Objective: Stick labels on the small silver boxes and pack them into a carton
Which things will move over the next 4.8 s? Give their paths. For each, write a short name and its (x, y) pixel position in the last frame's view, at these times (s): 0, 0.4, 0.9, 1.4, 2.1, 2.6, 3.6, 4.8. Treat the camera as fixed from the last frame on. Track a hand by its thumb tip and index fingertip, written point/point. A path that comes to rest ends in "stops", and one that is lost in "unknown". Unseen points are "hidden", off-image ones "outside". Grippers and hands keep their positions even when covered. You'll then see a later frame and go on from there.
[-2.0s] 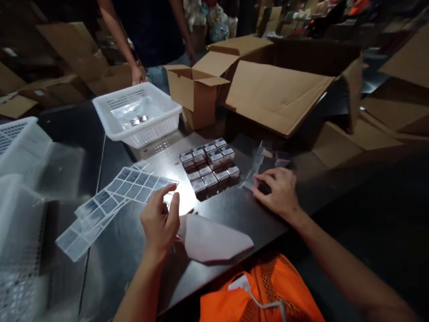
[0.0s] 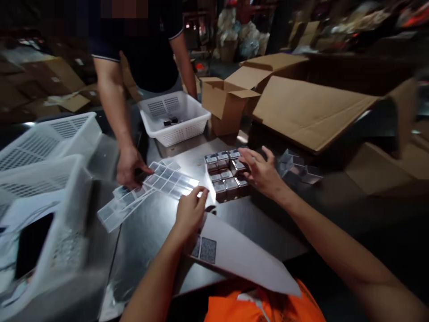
white label backing sheet: (241, 255) (230, 260) (233, 248) (240, 249) (242, 248) (232, 248) (242, 269) (240, 270)
small silver box: (239, 165) (213, 188) (218, 193) (225, 198) (218, 193) (195, 184) (226, 196) (227, 200)
left hand: (207, 190)/(210, 194) (220, 200)/(207, 178) (219, 203)/(211, 183) (222, 205)/(217, 188) (220, 201)/(211, 184) (201, 189)/(187, 178) (224, 207)/(212, 188) (224, 211)/(215, 190)
right hand: (246, 169)/(239, 149) (221, 194)/(213, 201) (240, 180)/(244, 177) (230, 196)/(235, 178) (231, 189)/(243, 170) (215, 225)/(209, 216) (240, 191)/(242, 178) (233, 196)/(240, 176)

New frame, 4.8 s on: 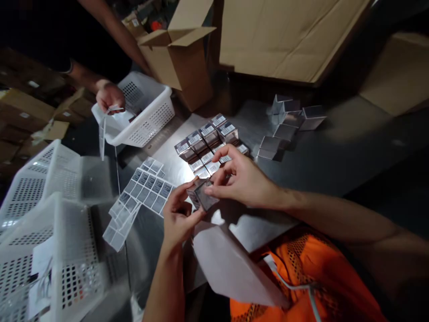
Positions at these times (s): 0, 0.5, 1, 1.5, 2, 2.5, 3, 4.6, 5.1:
white label backing sheet: (233, 268) (223, 286) (224, 269) (226, 255) (231, 233) (212, 237) hidden (190, 272) (195, 272)
small silver box: (204, 194) (206, 218) (263, 165) (269, 157) stops
small silver box: (228, 131) (228, 131) (228, 131) (228, 131) (228, 131) (228, 131) (228, 131) (184, 192) (194, 192)
left hand: (207, 206)/(192, 185) (194, 214)/(194, 205) unknown
right hand: (204, 193)/(211, 161) (208, 220)/(188, 182) (266, 175)/(262, 166) (181, 230)/(169, 210) (190, 205)/(185, 195) (187, 207)/(189, 206) (224, 145)/(238, 97) (187, 207)/(194, 147) (201, 175)/(204, 165)

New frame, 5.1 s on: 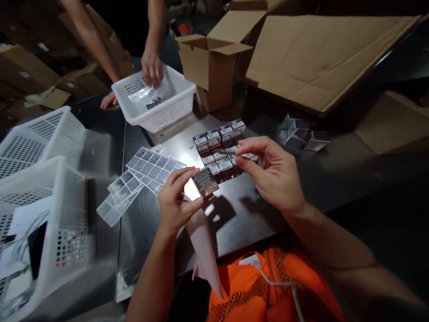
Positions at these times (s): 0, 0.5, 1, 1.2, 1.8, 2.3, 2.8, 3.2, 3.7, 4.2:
white label backing sheet: (203, 246) (205, 246) (206, 246) (205, 245) (194, 218) (222, 228) (215, 201) (222, 213) (236, 269) (239, 267)
small silver box: (204, 182) (213, 189) (213, 190) (213, 190) (160, 166) (172, 165) (170, 167) (177, 166) (199, 189) (202, 190)
left hand: (208, 191)/(199, 170) (210, 197)/(207, 175) (210, 198)/(207, 176) (211, 197)/(207, 175) (174, 170)/(151, 163) (182, 172)/(161, 162) (182, 172)/(163, 163) (183, 172)/(169, 160) (206, 199)/(187, 173) (207, 204)/(190, 177)
right hand: (230, 160)/(233, 153) (218, 182)/(223, 155) (217, 180)/(224, 154) (217, 181)/(224, 155) (188, 232)/(188, 200) (194, 218)/(190, 190) (192, 193)/(188, 194) (206, 235)/(206, 244) (220, 182)/(228, 152) (215, 184)/(224, 153)

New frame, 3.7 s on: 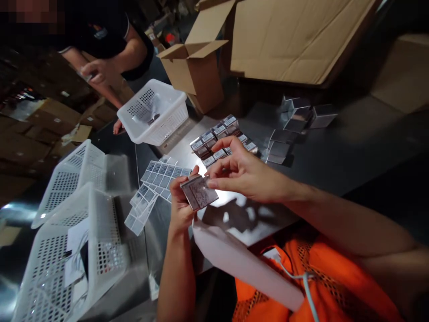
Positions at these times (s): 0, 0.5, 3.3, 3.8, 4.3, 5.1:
small silver box: (282, 138) (282, 138) (282, 138) (282, 138) (282, 138) (297, 161)
small silver box: (278, 153) (278, 153) (278, 153) (278, 153) (278, 153) (280, 170)
small silver box: (199, 192) (199, 193) hidden hidden hidden (262, 178)
small open cardboard carton: (196, 76) (196, 76) (201, 72) (225, 58) (246, 95) (254, 103)
right hand: (207, 185)/(213, 154) (203, 187)/(210, 156) (199, 58)/(198, 35) (238, 72)/(233, 83) (268, 118)/(253, 113) (296, 167)/(275, 154)

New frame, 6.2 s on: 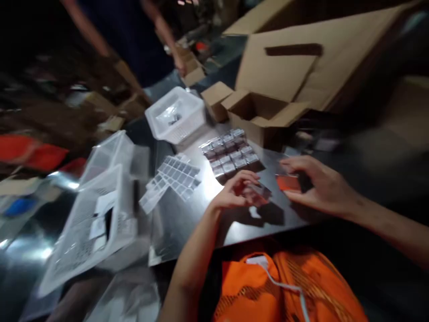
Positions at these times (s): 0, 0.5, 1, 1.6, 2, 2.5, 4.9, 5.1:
small silver box: (300, 182) hidden hidden (256, 179) (244, 177) (246, 169) hidden hidden
small silver box: (287, 182) hidden hidden (246, 179) (239, 173) (238, 164) (239, 177) (239, 178)
small silver box: (256, 192) (254, 196) (253, 199) (240, 181) (224, 173) (218, 178) (223, 180) (223, 182)
left hand: (256, 204)/(253, 187) (262, 212)/(257, 183) (258, 214)/(254, 192) (247, 203)/(234, 171) (231, 181)/(225, 171) (227, 182)/(221, 176) (220, 185)/(234, 188) (222, 189)/(236, 189)

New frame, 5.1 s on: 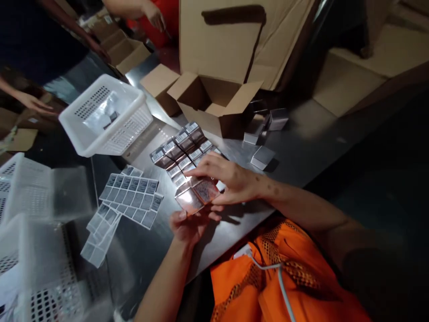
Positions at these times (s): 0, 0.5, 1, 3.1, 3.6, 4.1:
small silver box: hidden hidden hidden (315, 97) (219, 82) hidden
small silver box: (206, 191) (221, 194) (251, 198) (293, 70) (209, 74) hidden
small silver box: (189, 200) (203, 201) (237, 206) (273, 38) (198, 66) (205, 105)
left hand: (190, 210)/(207, 200) (203, 222)/(217, 206) unknown
right hand: (204, 200)/(185, 181) (216, 220)/(201, 194) (251, 204)/(239, 176) outside/(264, 52) (191, 60)/(207, 70) (208, 114)/(208, 105)

